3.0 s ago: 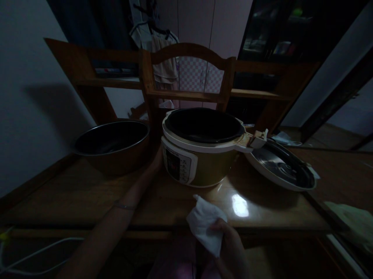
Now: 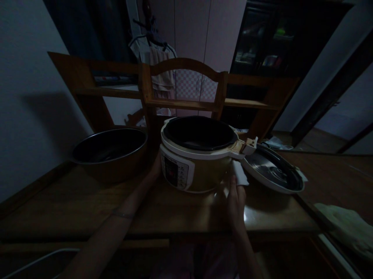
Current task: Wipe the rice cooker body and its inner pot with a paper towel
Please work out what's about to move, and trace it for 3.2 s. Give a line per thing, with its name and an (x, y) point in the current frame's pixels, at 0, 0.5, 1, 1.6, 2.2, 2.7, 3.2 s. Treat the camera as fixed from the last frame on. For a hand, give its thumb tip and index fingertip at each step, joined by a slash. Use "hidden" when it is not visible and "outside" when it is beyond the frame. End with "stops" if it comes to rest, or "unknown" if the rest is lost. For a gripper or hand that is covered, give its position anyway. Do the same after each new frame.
white paper towel: (240, 173) (229, 174) (230, 174) (247, 187) (246, 183) (245, 179) (232, 161)
green and white rice cooker body: (198, 155) (197, 155) (195, 155) (201, 156) (198, 157) (190, 156) (190, 156)
right hand: (232, 176)/(226, 176) (221, 178)/(216, 173) (227, 178)/(218, 172) (256, 195)/(235, 188) unknown

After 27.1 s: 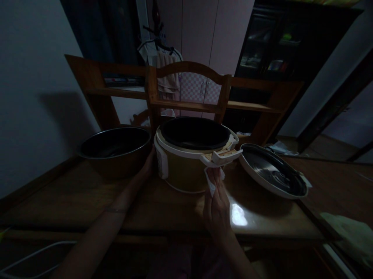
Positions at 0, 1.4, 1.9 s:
white paper towel: (213, 177) (229, 166) (222, 174)
right hand: (209, 192)/(211, 172) (228, 164)/(218, 160) (218, 178)/(217, 166)

